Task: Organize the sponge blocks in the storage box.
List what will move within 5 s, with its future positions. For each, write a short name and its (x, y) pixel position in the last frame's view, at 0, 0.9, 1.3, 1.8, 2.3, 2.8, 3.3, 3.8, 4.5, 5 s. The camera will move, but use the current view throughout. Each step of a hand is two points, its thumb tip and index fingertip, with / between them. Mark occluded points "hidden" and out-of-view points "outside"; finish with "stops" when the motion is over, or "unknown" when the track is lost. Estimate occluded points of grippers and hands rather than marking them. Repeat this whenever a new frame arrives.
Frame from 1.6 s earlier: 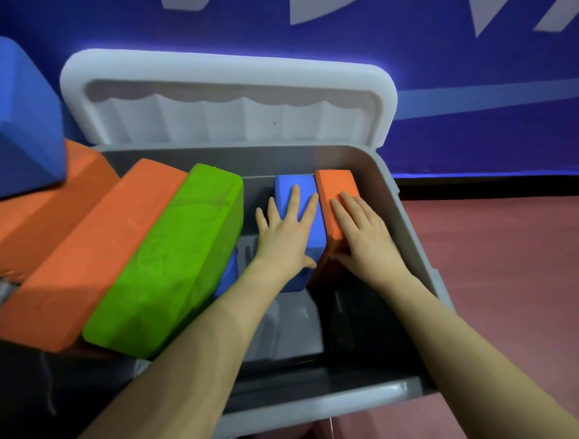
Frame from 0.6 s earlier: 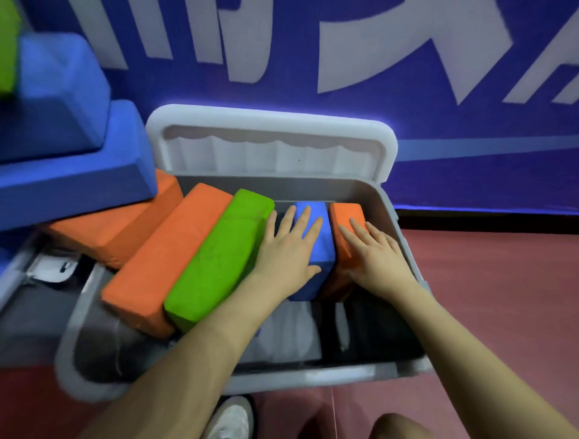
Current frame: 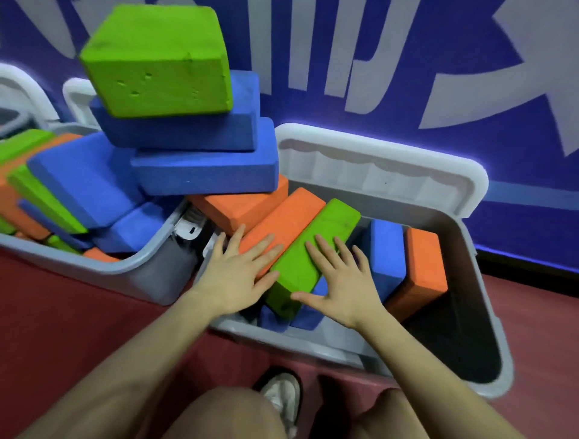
green sponge block: (314, 253) (340, 247) (394, 254) (378, 279) (334, 275) (345, 246) (350, 238) (426, 259) (461, 309) (457, 311)
orange sponge block: (279, 228) (298, 236) (344, 241) (320, 280) (283, 279) (295, 250) (294, 232) (363, 229) (400, 294) (393, 316)
left hand: (277, 273)/(280, 244) (318, 250)/(312, 231) (389, 226)/(369, 205) (362, 237)/(336, 221) (313, 236)/(298, 192) (315, 262)/(298, 215) (323, 260)/(302, 199) (399, 252)/(376, 205) (440, 293)/(418, 243) (405, 322)/(394, 289)
right hand: (292, 290)/(306, 244) (326, 267)/(334, 236) (399, 259)/(396, 223) (389, 261)/(379, 224) (337, 239)/(335, 214) (337, 245)/(348, 215) (318, 261)/(347, 211) (427, 263)/(436, 213) (450, 322)/(458, 276) (454, 330)/(464, 282)

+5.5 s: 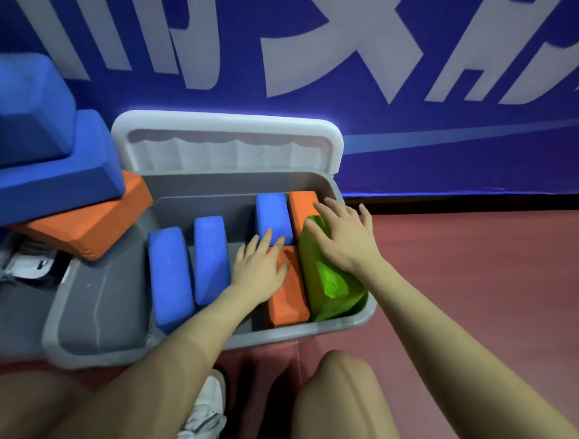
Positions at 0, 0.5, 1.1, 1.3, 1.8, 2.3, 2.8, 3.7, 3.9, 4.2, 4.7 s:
green sponge block: (329, 272) (324, 270) (324, 275) (322, 277) (317, 277) (313, 280) (320, 279) (307, 267) stops
orange sponge block: (287, 286) (281, 287) (280, 286) (278, 288) (281, 286) (278, 286) (284, 281) (266, 282) stops
blue sponge block: (211, 259) (211, 259) (211, 259) (211, 259) (211, 259) (211, 259) (211, 259) (216, 262) (217, 259) (215, 261) (218, 273)
left hand: (287, 257)/(281, 231) (289, 241)/(288, 220) (290, 242)/(292, 227) (296, 239)/(304, 221) (291, 234)/(301, 218) (282, 233)/(275, 211) (288, 233)/(291, 214) (190, 283)/(189, 253) (198, 305)/(185, 260) (199, 312)/(184, 259) (177, 277)/(185, 253)
right hand: (306, 220)/(314, 201) (311, 223)/(311, 207) (316, 233)/(318, 218) (311, 238)/(315, 221) (303, 240)/(309, 220) (296, 243)/(304, 224) (303, 237)/(305, 217) (213, 267)/(210, 245) (201, 291)/(198, 257) (205, 312)/(196, 258) (198, 283)/(198, 253)

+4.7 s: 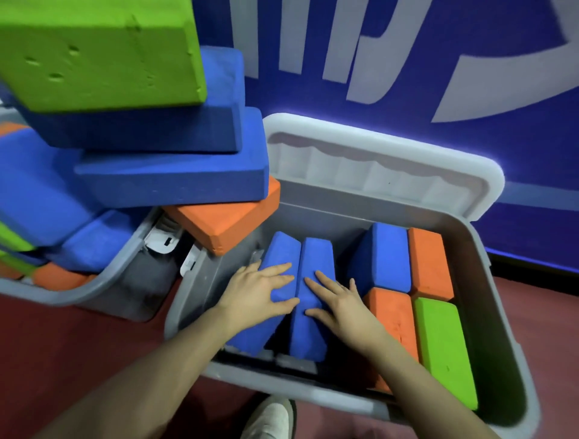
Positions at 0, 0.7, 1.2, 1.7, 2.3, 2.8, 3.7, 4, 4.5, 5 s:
blue sponge block: (269, 290) (292, 262) (294, 247) (304, 241) (316, 247) (319, 247) (313, 261) stops
blue sponge block: (313, 297) (340, 262) (329, 250) (343, 244) (352, 250) (354, 252) (340, 284) stops
green sponge block with dents: (101, 53) (101, 53) (101, 53) (101, 53) (101, 53) (101, 53) (101, 53) (101, 53) (101, 53) outside
left hand: (296, 303)/(295, 271) (302, 284)/(293, 258) (313, 279)/(303, 238) (321, 270)/(315, 225) (329, 277)/(320, 248) (329, 277)/(333, 236) (326, 259)/(327, 222) (308, 225)/(306, 183) (113, 156)/(80, 10) (96, 105)/outside
right hand: (303, 309)/(306, 273) (317, 292)/(333, 255) (314, 283)/(328, 230) (333, 283)/(341, 235) (338, 275)/(349, 231) (342, 302)/(355, 252) (351, 267)/(360, 230) (338, 221)/(347, 176) (152, 146)/(155, 23) (134, 94)/outside

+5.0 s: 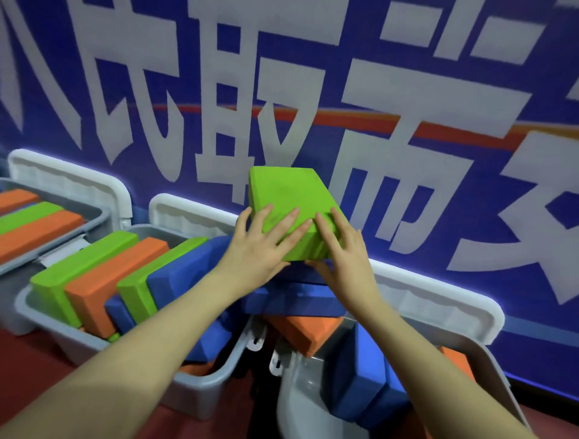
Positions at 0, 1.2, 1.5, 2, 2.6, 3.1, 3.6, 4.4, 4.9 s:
green sponge block with dents: (291, 210) (190, 220) (237, 190) (432, 267) (437, 359) (427, 370) (374, 374) (370, 396) (365, 418)
blue sponge block: (294, 272) (291, 232) (317, 201) (504, 329) (501, 412) (497, 415) (437, 403) (423, 414) (410, 428)
left hand: (283, 260)/(302, 215) (201, 227)/(194, 202) (258, 203)/(250, 175) (481, 293)/(468, 266) (474, 380)/(450, 333) (460, 385)/(458, 336) (409, 383)/(384, 351) (411, 420)/(383, 375) (380, 423)/(371, 386)
right hand: (308, 259)/(317, 212) (249, 266)/(255, 223) (297, 231)/(314, 199) (509, 340)/(545, 314) (513, 417)/(541, 403) (497, 430)/(505, 379) (440, 420)/(449, 369) outside/(422, 403) (415, 430)/(414, 402)

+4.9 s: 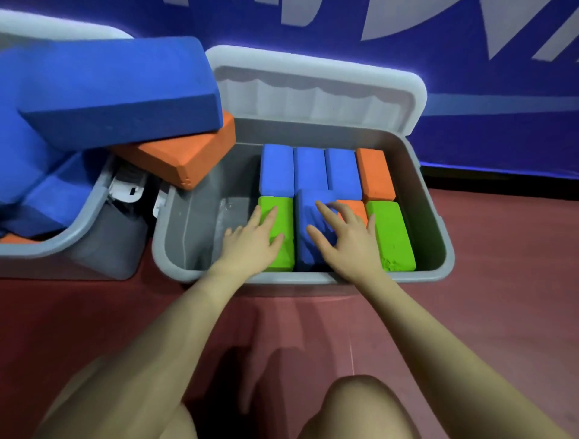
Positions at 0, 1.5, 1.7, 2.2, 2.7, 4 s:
green sponge block with dents: (276, 233) (266, 242) stops
blue sponge block: (315, 228) (276, 224) stops
blue sponge block: (122, 92) (122, 92) (111, 84) (129, 67) (162, 63) (239, 98)
orange sponge block: (179, 154) (179, 154) (179, 154) (179, 154) (161, 151) (203, 194)
left hand: (282, 231)/(274, 202) (146, 152)/(141, 105) (99, 162)/(68, 105) (114, 109)/(84, 38) (160, 116)/(115, 25) (189, 133)/(195, 105)
right hand: (309, 225)/(316, 203) (191, 143)/(205, 109) (125, 127)/(124, 71) (132, 112)/(157, 70) (180, 124)/(193, 69) (231, 134)/(243, 75)

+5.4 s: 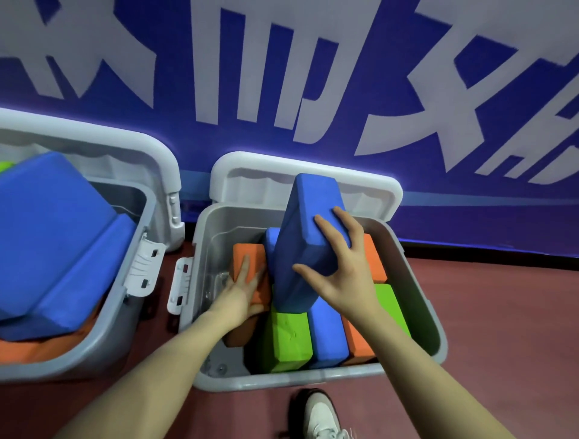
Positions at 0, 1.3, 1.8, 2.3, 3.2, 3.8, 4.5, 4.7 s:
blue sponge block: (308, 240) (262, 281) (253, 305) (254, 323) (253, 328) stops
orange sponge block: (249, 282) hidden (251, 247) stops
left hand: (264, 309)/(260, 263) (251, 264)/(262, 214) (239, 310)/(250, 264) (242, 288)/(247, 268) (260, 277)/(254, 257) (244, 278)/(241, 251) outside outside
right hand: (299, 265)/(317, 217) (258, 305)/(276, 244) (250, 337)/(254, 289) (272, 291)/(272, 274) (268, 260)/(262, 242) (273, 274)/(270, 254) (81, 275)/(76, 233) outside

